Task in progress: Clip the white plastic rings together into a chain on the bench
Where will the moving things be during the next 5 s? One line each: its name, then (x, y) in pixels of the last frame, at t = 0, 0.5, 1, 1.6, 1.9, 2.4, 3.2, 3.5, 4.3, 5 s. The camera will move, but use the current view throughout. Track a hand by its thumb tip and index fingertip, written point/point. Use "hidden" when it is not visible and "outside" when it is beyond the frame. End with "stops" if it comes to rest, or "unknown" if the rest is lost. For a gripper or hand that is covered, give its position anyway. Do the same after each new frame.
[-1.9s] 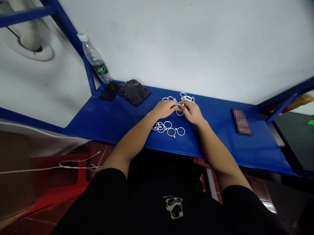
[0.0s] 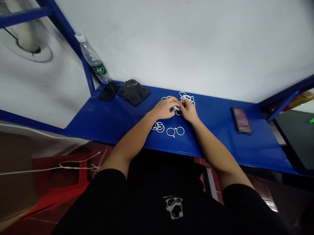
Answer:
white plastic ring: (155, 126) (155, 126) (157, 122) (165, 119) (164, 118) (161, 119) (161, 119) (161, 119) (164, 118) (165, 118)
white plastic ring: (160, 129) (160, 129) (164, 126) (168, 123) (168, 123) (167, 124) (166, 122) (166, 122) (170, 118) (170, 117)
left hand: (172, 109)/(180, 107) (172, 101)/(175, 97) (167, 96)/(171, 93) (169, 103)/(173, 102) (168, 103)/(171, 105) (169, 102)/(174, 99) (171, 101)/(174, 99) (169, 108)/(166, 108) (171, 115)/(168, 115) (172, 119)/(171, 115)
right hand: (178, 105)/(179, 106) (177, 105)/(176, 106) (160, 130)/(155, 127) (165, 120)/(164, 118) (165, 120)/(165, 120) (164, 120)/(165, 120) (179, 101)/(180, 99) (183, 98)/(184, 98) (184, 101)/(184, 102) (184, 102)/(182, 99)

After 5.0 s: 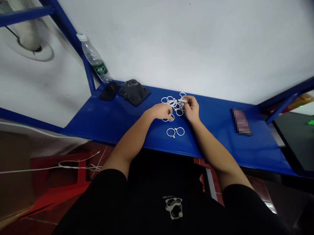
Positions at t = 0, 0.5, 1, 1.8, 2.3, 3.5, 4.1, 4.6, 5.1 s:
white plastic ring: (165, 118) (167, 115) (173, 105) hidden hidden hidden hidden hidden hidden
white plastic ring: (170, 117) (172, 114) (176, 108) (174, 109) (176, 107) (174, 103) (177, 104) (176, 106) (176, 102)
left hand: (172, 119)/(171, 116) (170, 110)/(171, 111) (173, 106)/(175, 104) (176, 110)/(176, 113) (176, 111)/(173, 113) (175, 105)/(174, 103) (174, 104)/(177, 104) stops
right hand: (184, 103)/(182, 99) (177, 105)/(176, 104) (176, 105)/(175, 104) (182, 102)/(179, 101) (179, 105)/(175, 106) (182, 102)/(180, 96) (176, 106)/(174, 101) (176, 107)/(174, 106) (177, 105)/(177, 106)

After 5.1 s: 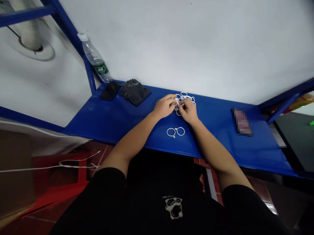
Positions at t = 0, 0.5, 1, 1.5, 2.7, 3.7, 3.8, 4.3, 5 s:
white plastic ring: (171, 132) (171, 132) (173, 132) (173, 129) (173, 129) (173, 129) (173, 129) (178, 116) (176, 106)
white plastic ring: (181, 131) (181, 130) (184, 128) (181, 116) (178, 107) hidden hidden hidden hidden
left hand: (172, 103)/(177, 104) (186, 134)/(184, 126) (191, 133)/(185, 125) (187, 113)/(181, 113) (176, 100)/(178, 100) (178, 121)/(176, 118) (177, 126)/(177, 122) (175, 113)/(178, 114) (174, 102)/(177, 101)
right hand: (178, 105)/(178, 106) (183, 100)/(183, 100) (184, 100)/(183, 102) (184, 100)/(183, 102) (176, 112)/(177, 110) (183, 103)/(181, 99) (183, 103)/(182, 98) (186, 100)/(184, 99) (179, 105)/(177, 108)

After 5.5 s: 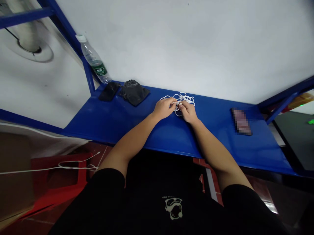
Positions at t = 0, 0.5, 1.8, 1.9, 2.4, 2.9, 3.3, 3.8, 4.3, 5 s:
left hand: (174, 103)/(177, 102) (177, 107)/(178, 106) (171, 101)/(169, 101) (173, 104)/(170, 102) (177, 110)/(174, 100) (178, 115)/(176, 97) (178, 115)/(175, 97) (177, 113)/(175, 98) stops
right hand: (179, 104)/(178, 109) (180, 108)/(176, 109) (183, 100)/(189, 95) (182, 102)/(186, 97) (177, 104)/(180, 98) stops

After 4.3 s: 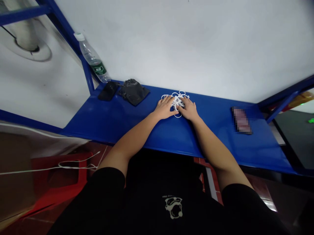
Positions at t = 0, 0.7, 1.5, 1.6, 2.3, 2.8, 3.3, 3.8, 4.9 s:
white plastic ring: hidden hidden hidden hidden hidden hidden hidden (177, 104) (175, 112)
left hand: (177, 112)/(175, 97) (177, 112)/(175, 97) (176, 111)/(174, 96) (176, 111)/(173, 96) (172, 105)/(167, 92) (169, 102)/(167, 91) (175, 102)/(176, 93) (177, 103)/(180, 103) (180, 112)/(181, 110)
right hand: (176, 106)/(178, 98) (176, 106)/(178, 98) (176, 106)/(177, 97) (176, 106)/(177, 98) (179, 103)/(178, 97) (181, 100)/(180, 99) (182, 99)/(180, 103) (180, 102)/(179, 108) (183, 106)/(188, 109)

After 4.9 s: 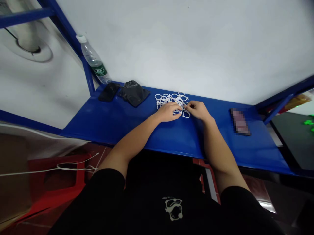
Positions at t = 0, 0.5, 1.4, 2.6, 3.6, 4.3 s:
white plastic ring: (176, 113) (173, 120) stops
white plastic ring: (186, 114) (186, 113) (179, 109) (182, 120) stops
left hand: (180, 113)/(181, 111) (181, 118)/(179, 116) (178, 108)/(177, 111) (181, 117)/(181, 117) (178, 107)/(179, 107) (174, 105)/(177, 105)
right hand: (183, 107)/(188, 110) (185, 117)/(182, 115) (179, 109)/(179, 110) (187, 106)/(184, 104) (180, 107)/(178, 106) (177, 109)/(176, 110)

